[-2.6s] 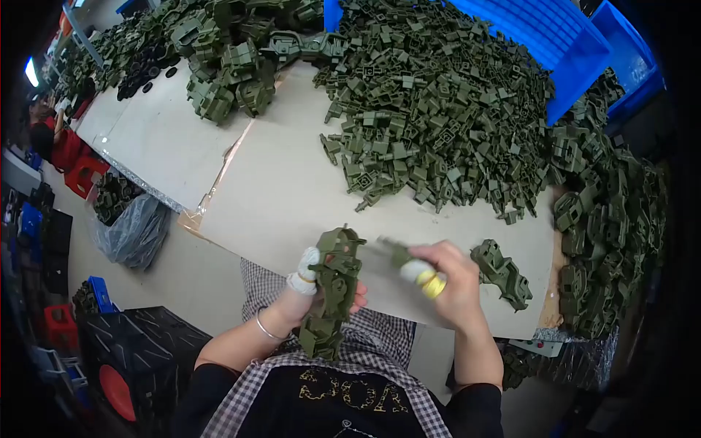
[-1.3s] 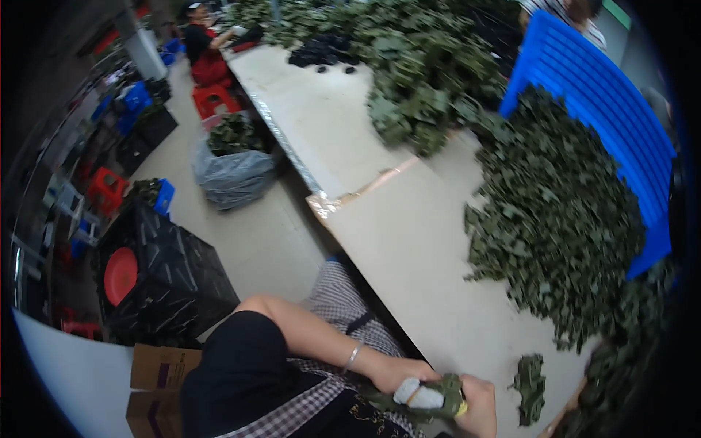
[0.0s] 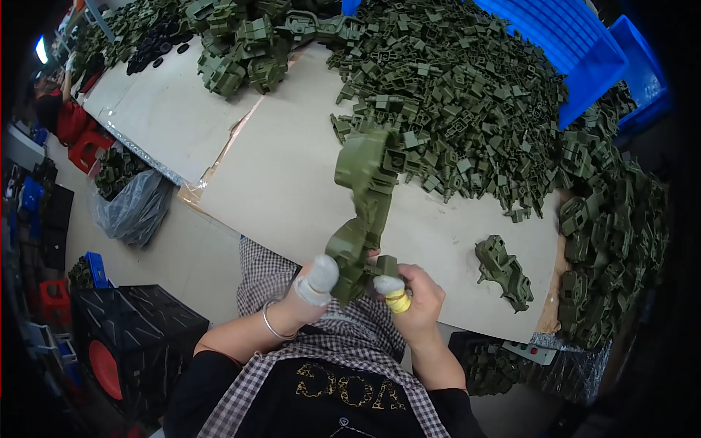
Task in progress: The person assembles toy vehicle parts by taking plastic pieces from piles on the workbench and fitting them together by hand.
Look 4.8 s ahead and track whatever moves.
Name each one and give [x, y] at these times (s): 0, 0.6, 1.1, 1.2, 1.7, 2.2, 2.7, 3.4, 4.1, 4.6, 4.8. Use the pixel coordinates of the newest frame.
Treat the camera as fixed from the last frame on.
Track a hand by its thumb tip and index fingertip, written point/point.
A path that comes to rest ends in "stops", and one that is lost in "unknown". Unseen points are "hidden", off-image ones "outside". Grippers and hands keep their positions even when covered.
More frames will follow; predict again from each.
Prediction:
green toy vehicle body half: [365, 210] [438, 297] [431, 292] [431, 292] [385, 252] [361, 260] [357, 275] [374, 267] [368, 272] [375, 277] [336, 253]
green toy vehicle body half: [504, 273] [504, 273] [504, 273] [504, 273] [504, 273] [443, 272] [401, 290] [406, 275] [397, 270] [399, 276] [356, 243]
small green axle piece: hidden [464, 340] [458, 334] [458, 332] [434, 233] [394, 226] hidden hidden hidden hidden hidden
small green axle piece: [383, 266] hidden hidden hidden hidden [391, 293] hidden hidden hidden hidden hidden
left hand: [340, 265]/[362, 237] [390, 318]/[392, 263] [385, 314]/[388, 263] [383, 314]/[387, 264] [365, 283]/[378, 233] [322, 227]/[371, 222] [358, 255]/[384, 235] [386, 281]/[390, 251] [372, 258]/[384, 242] [364, 239]/[395, 232] [291, 216]/[341, 198]
right hand: [385, 279]/[392, 269] [394, 302]/[399, 279] [408, 285]/[402, 273] [392, 299]/[386, 287] [390, 319]/[396, 295] [435, 290]/[461, 258] [372, 323]/[427, 261] [379, 301]/[416, 256] [381, 279]/[423, 231] [386, 281]/[432, 222] [394, 314]/[410, 250]

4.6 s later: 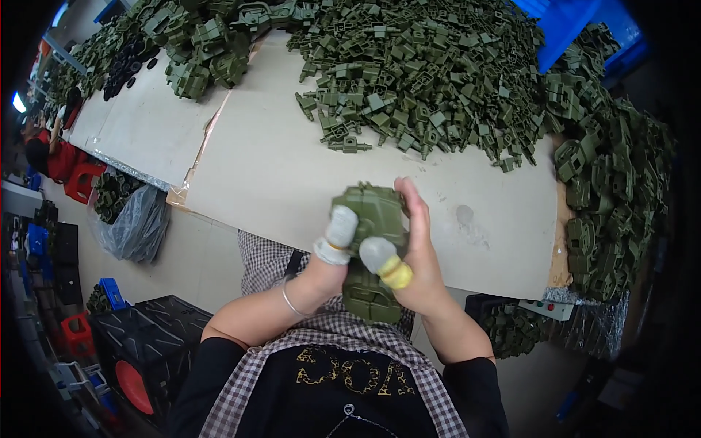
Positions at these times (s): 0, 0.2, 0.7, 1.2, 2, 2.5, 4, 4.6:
green toy vehicle body half: [359, 246] [317, 228] [392, 229] [398, 234] [405, 208] [408, 206] hidden hidden
green toy vehicle body half: [386, 243] [337, 215] [404, 214] [411, 218] [406, 198] [410, 194] hidden hidden
green toy vehicle body half: hidden hidden hidden hidden hidden hidden [476, 175] [368, 252]
green toy vehicle body half: hidden hidden hidden hidden hidden hidden [502, 172] [434, 259]
left hand: [341, 209]/[376, 199] [266, 198]/[315, 173] [388, 223]/[402, 190] [384, 225]/[394, 203] [356, 211]/[370, 170] [357, 220]/[367, 179] [321, 149]/[337, 121] [365, 238]/[354, 188]
right hand: [370, 249]/[410, 182] [383, 283]/[394, 215] [419, 241]/[421, 195] [417, 244]/[418, 198] [383, 219]/[381, 184] [378, 219]/[381, 175] [523, 264]/[499, 207] [442, 233]/[453, 190]

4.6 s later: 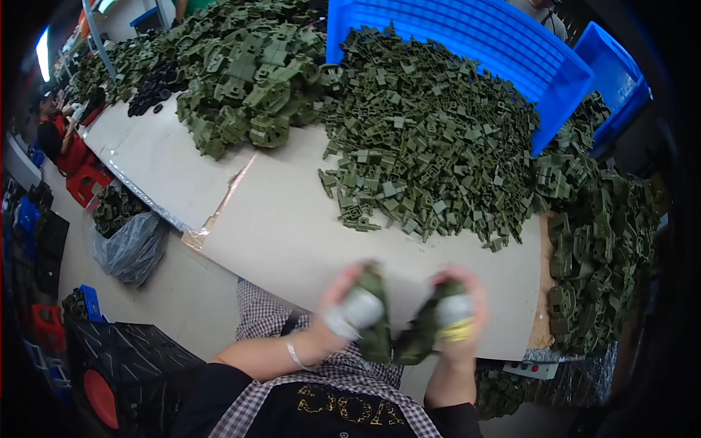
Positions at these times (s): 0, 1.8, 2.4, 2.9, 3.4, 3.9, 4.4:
green toy vehicle body half: [372, 315] [371, 369] [378, 304] [328, 262] [411, 287] [412, 302] [397, 269]
green toy vehicle body half: [429, 323] [475, 291] stops
small green axle piece: hidden hidden hidden [369, 229] [448, 313] [447, 333] [416, 295]
left hand: [372, 304]/[365, 261] [360, 384]/[373, 360] [337, 344]/[350, 309] [280, 277]/[322, 283] [361, 330]/[361, 285] [362, 337]/[364, 288] [335, 298]/[346, 266]
right hand: [437, 303]/[449, 269] [381, 361]/[380, 346] [419, 295]/[420, 280] [441, 278]/[440, 266] [370, 336]/[371, 322] [359, 328]/[364, 302] [354, 305]/[359, 294]

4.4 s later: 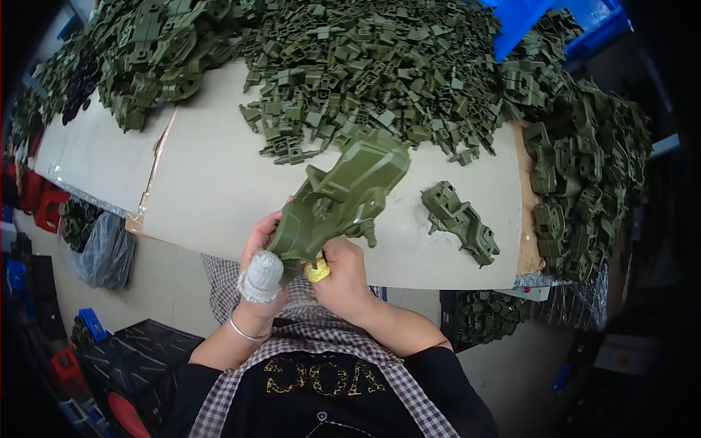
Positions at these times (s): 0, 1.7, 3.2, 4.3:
green toy vehicle body half: [340, 203] [378, 236] [293, 230] [304, 245]
green toy vehicle body half: [460, 222] [460, 222] [422, 273] [339, 250]
small green axle piece: [369, 232] [424, 267] [322, 176] hidden
left hand: [266, 255]/[282, 210] [336, 284]/[327, 225] [269, 224]/[288, 196] [322, 253]/[319, 219]
right hand: [301, 254]/[306, 240] [343, 272]/[341, 251] [414, 251]/[436, 197] [328, 255]/[355, 196]

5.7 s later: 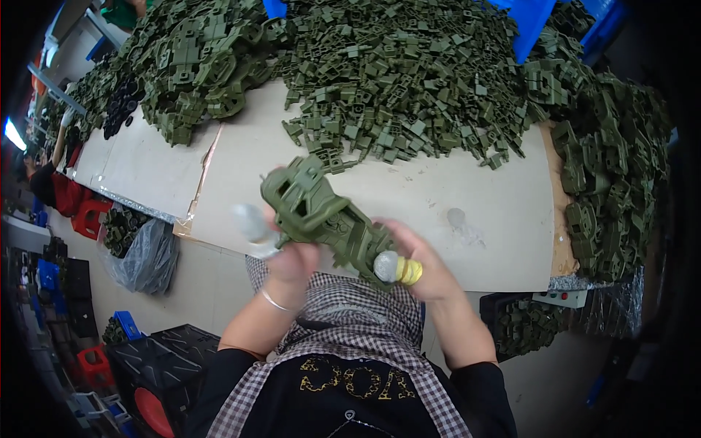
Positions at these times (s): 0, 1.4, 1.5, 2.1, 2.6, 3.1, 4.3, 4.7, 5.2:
green toy vehicle body half: [326, 230] [394, 219] [389, 217] [404, 222] [381, 218] [166, 82] hidden hidden hidden
green toy vehicle body half: [337, 215] [395, 201] [388, 201] [404, 207] [380, 199] [180, 77] hidden hidden hidden
green toy vehicle body half: hidden hidden hidden hidden hidden hidden [406, 244] [384, 255] [321, 284]
green toy vehicle body half: hidden hidden hidden hidden hidden hidden [442, 239] [422, 256] [497, 212]
left hand: [246, 210]/[278, 170] [330, 227]/[335, 188] [339, 227]/[341, 188] [355, 235]/[357, 196] [342, 222]/[346, 180] [164, 80]/[147, 89] [410, 252]/[408, 179] [375, 240]/[368, 196] [306, 225]/[356, 242]
right hand: [377, 271]/[371, 222] [439, 214]/[442, 175] [415, 223]/[424, 181] [378, 232]/[374, 190] [407, 243]/[423, 173] [515, 157]/[537, 135] [466, 195]/[448, 182] [430, 221]/[433, 184] [467, 167]/[465, 137]

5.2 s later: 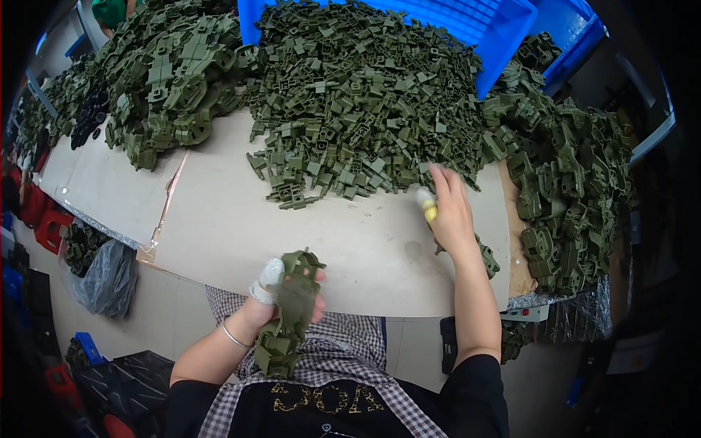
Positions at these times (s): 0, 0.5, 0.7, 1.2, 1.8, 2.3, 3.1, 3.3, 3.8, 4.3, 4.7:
green toy vehicle body half: [289, 314] [299, 302] [309, 315] [348, 346] [357, 278] [280, 243] [377, 278] [369, 274] [353, 258] [269, 246] [276, 255]
green toy vehicle body half: [483, 256] [483, 256] [483, 256] [483, 256] [483, 256] [483, 256] [483, 256] [483, 256] [483, 256] [461, 242] [339, 258]
small green axle piece: [429, 175] [353, 257] hidden hidden hidden [310, 200] [427, 304] [416, 293] [352, 239] [302, 196] hidden
small green axle piece: hidden hidden hidden hidden hidden [392, 172] hidden hidden hidden [306, 279] hidden
left hand: [274, 257]/[321, 274] [287, 260]/[318, 244] [323, 314]/[324, 258] [336, 364]/[344, 336] [313, 330]/[320, 288] [239, 271]/[282, 269] [335, 328]/[320, 274] [341, 325]/[321, 271] [305, 286]/[312, 246] [223, 241]/[287, 229] [275, 257]/[277, 233]
right hand: [429, 200]/[428, 172] [380, 261]/[374, 247] [352, 298]/[350, 282] [358, 336]/[355, 320] [385, 269]/[382, 257] [397, 194]/[397, 181] [339, 307]/[337, 284] [329, 305]/[327, 285] [342, 298]/[337, 279] [465, 270]/[485, 240] [340, 313]/[383, 255]

